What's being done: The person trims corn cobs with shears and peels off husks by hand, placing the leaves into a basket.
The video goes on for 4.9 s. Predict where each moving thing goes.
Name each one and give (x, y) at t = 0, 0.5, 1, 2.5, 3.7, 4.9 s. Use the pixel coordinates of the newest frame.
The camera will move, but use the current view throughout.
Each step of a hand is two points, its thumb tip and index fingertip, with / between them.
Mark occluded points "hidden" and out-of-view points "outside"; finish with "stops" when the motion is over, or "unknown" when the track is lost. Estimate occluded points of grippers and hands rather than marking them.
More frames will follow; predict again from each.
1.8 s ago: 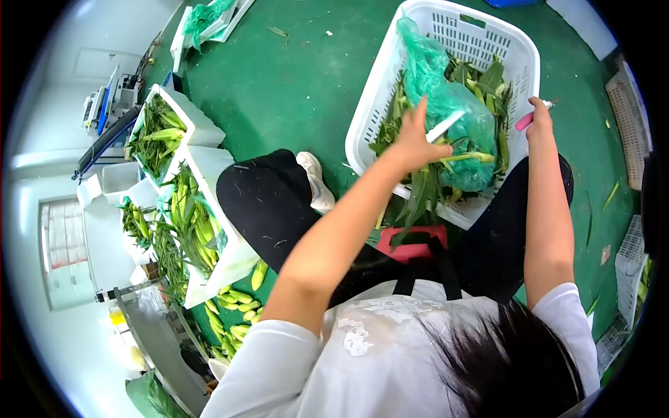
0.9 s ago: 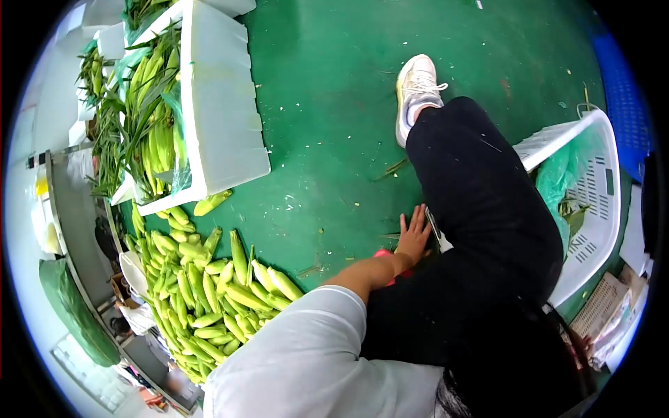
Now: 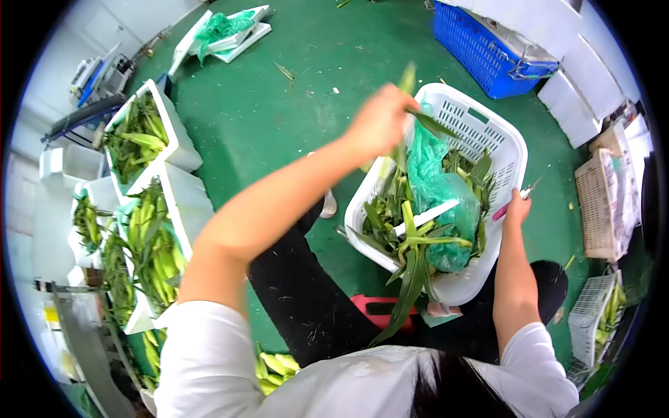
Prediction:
pruning shears with pink handles: (517, 199) (477, 89) (492, 231) (420, 100) (275, 249) (276, 189)
bunch of pale corn husk scraps: hidden (517, 257) (510, 244) hidden hidden hidden
ear of corn in green husk: hidden hidden hidden (154, 228) (166, 217) (233, 207)
left hand: (402, 128)/(407, 111) (381, 276)/(397, 248) (344, 225)/(357, 217) (286, 375)/(290, 374) (145, 227)/(145, 241) (198, 217)/(201, 206)
right hand: (517, 187)/(523, 192) (479, 95)/(484, 91) (483, 236)/(500, 233) (409, 105)/(408, 112) (273, 247)/(274, 241) (259, 191)/(267, 194)

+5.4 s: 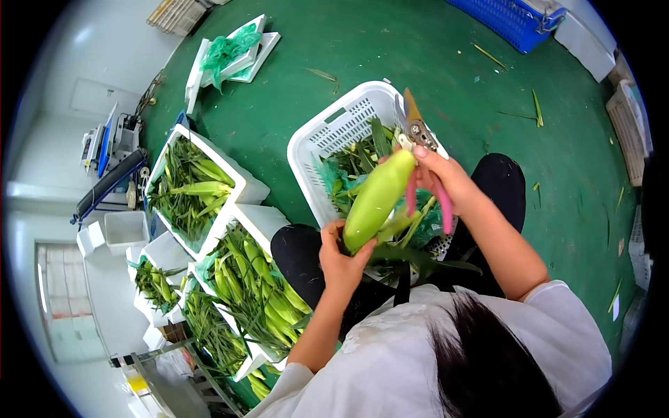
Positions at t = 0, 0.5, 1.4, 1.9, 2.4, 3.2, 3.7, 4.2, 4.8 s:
pruning shears with pink handles: (420, 141) (430, 256) (404, 238) (418, 247) (444, 250) (409, 232) (355, 270) (380, 273) (390, 256)
ear of corn in green husk: (377, 199) (387, 235) (372, 273) (355, 282) (357, 263) (384, 257) (296, 369) hidden hidden
ear of corn in green husk: hidden hidden hidden hidden hidden hidden hidden (241, 277) (222, 269)
left hand: (370, 240)/(346, 223) (357, 220)/(376, 214) (366, 245)/(382, 247) (352, 263)/(382, 274) (363, 279)/(373, 257) (391, 286)/(392, 244) (291, 372)/(293, 372) (252, 381)/(248, 377) (239, 287)/(235, 281)
right hand: (416, 155)/(396, 163) (413, 273)/(413, 242) (401, 245)/(404, 219) (413, 276)/(395, 241) (434, 271)/(423, 266) (379, 265)/(379, 251) (353, 288)/(347, 275) (378, 284)/(373, 271) (382, 274)/(380, 251)

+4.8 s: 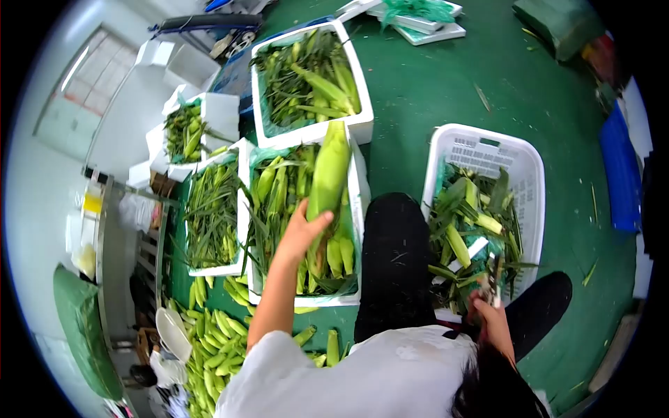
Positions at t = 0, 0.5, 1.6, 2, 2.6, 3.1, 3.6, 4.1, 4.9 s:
pruning shears with pink handles: (489, 293) (508, 280) (500, 309) (509, 298) (517, 290) (527, 297) (523, 297) (556, 291) (564, 307)
ear of corn in green husk: (328, 180) (485, 258) (493, 262) (471, 247) (490, 265) (496, 272) (509, 260) (512, 287) (505, 301)
left hand: (333, 213)/(320, 200) (453, 292)/(456, 260) (484, 230)/(496, 241) (479, 257)/(458, 218) (465, 288)/(484, 237) (480, 295)/(479, 264) (500, 280)/(496, 241) (487, 296)/(500, 265) (505, 331)/(516, 304)
right hand: (477, 303)/(479, 281) (498, 291)/(509, 266) (489, 318)/(500, 294) (497, 311)/(517, 282) (509, 302)/(511, 285) (517, 310)/(514, 291) (517, 309)/(506, 292) (543, 299)/(539, 289) (546, 318)/(541, 300)

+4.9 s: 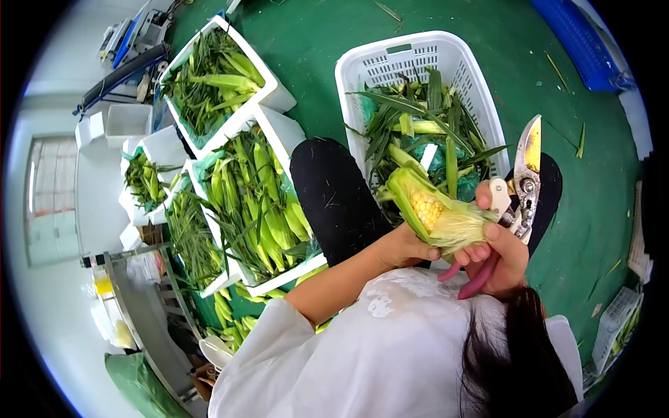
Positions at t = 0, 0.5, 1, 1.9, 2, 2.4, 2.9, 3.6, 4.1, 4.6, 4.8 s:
pruning shears with pink handles: (516, 199) (385, 201) (394, 229) (402, 171) (417, 161) (471, 183) (475, 189) (447, 181) (462, 185) (477, 217) (485, 207)
ear of corn in green husk: (431, 212) (264, 306) hidden hidden hidden hidden hidden hidden hidden hidden hidden
ear of corn in green husk: hidden hidden (235, 189) (309, 170) (362, 168) (415, 182) (442, 175) (411, 195) (422, 168) (421, 186) (421, 211)
left hand: (447, 249)/(464, 208) (255, 297)/(259, 296) (220, 285)/(210, 285) (319, 221)/(305, 197) (353, 229)/(339, 193) (387, 231)/(379, 199) (387, 180)/(426, 145) (404, 174)/(422, 185) (413, 200)/(396, 160) (408, 220)/(411, 176) (397, 224)/(420, 214)
right hand: (486, 223)/(477, 198) (380, 217)/(368, 206) (404, 233)/(386, 232) (389, 198)/(391, 141) (407, 189)/(406, 132) (462, 200)/(465, 188) (461, 220)/(457, 172) (437, 195)/(458, 158) (446, 209)/(457, 156) (474, 249)/(447, 213) (477, 237)/(468, 217)

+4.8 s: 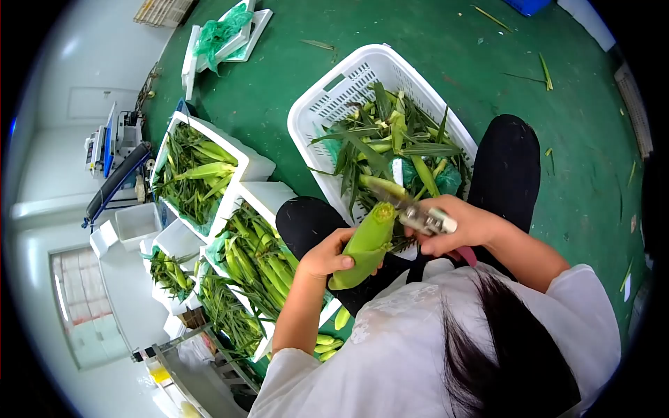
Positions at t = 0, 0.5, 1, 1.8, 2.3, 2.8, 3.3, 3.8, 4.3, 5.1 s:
pruning shears with pink handles: (426, 218) (423, 195) (417, 216) (387, 240) (412, 232) (344, 235) (410, 199) (439, 222) (423, 194) (398, 206)
ear of corn in green husk: (364, 248) (372, 224) (356, 258) hidden hidden hidden hidden hidden hidden hidden
ear of corn in green husk: hidden hidden hidden (274, 296) (283, 275) (287, 243) (349, 214) (327, 170) (349, 176) (343, 202)
left hand: (350, 264)/(382, 241) (379, 242)/(367, 201) (376, 286)/(404, 227) (303, 402)/(301, 396) (295, 270)/(278, 270) (314, 255)/(278, 236) (353, 239)/(327, 195) (303, 159)/(298, 156) (320, 171)/(323, 168) (326, 181)/(325, 184)
right hand: (423, 252)/(415, 233) (398, 225)/(397, 207) (386, 252)/(378, 226) (384, 248)/(379, 239) (410, 237)/(402, 228) (347, 257)/(336, 209) (402, 215)/(396, 219) (436, 239)/(420, 227) (409, 206)/(416, 196) (395, 225)/(394, 190)

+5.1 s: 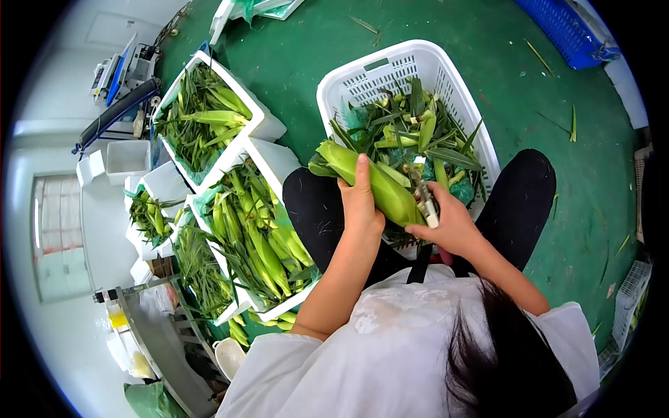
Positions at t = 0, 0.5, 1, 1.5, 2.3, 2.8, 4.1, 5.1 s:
pruning shears with pink handles: (425, 204) (471, 193) (425, 202) (451, 222) (470, 216) (472, 214) (411, 152) (411, 206)
ear of corn in green husk: (374, 185) (369, 199) (394, 215) (391, 249) (420, 232) (410, 230) hidden hidden
ear of corn in green husk: hidden hidden hidden hidden hidden (263, 278) (243, 280) (355, 205)
left hand: (361, 158)/(352, 160) (337, 175)/(376, 169) (381, 202)/(390, 192) (382, 217)/(411, 238) (413, 249)/(419, 205) (403, 244)/(420, 206) (259, 278)/(251, 275) (359, 247)/(348, 197)
right hand: (418, 222)/(425, 187) (463, 205)/(476, 174) (407, 226)/(413, 202) (454, 251)/(426, 236) (444, 239)/(443, 224) (443, 239)/(443, 209) (410, 166)/(415, 139) (397, 234)/(393, 196)

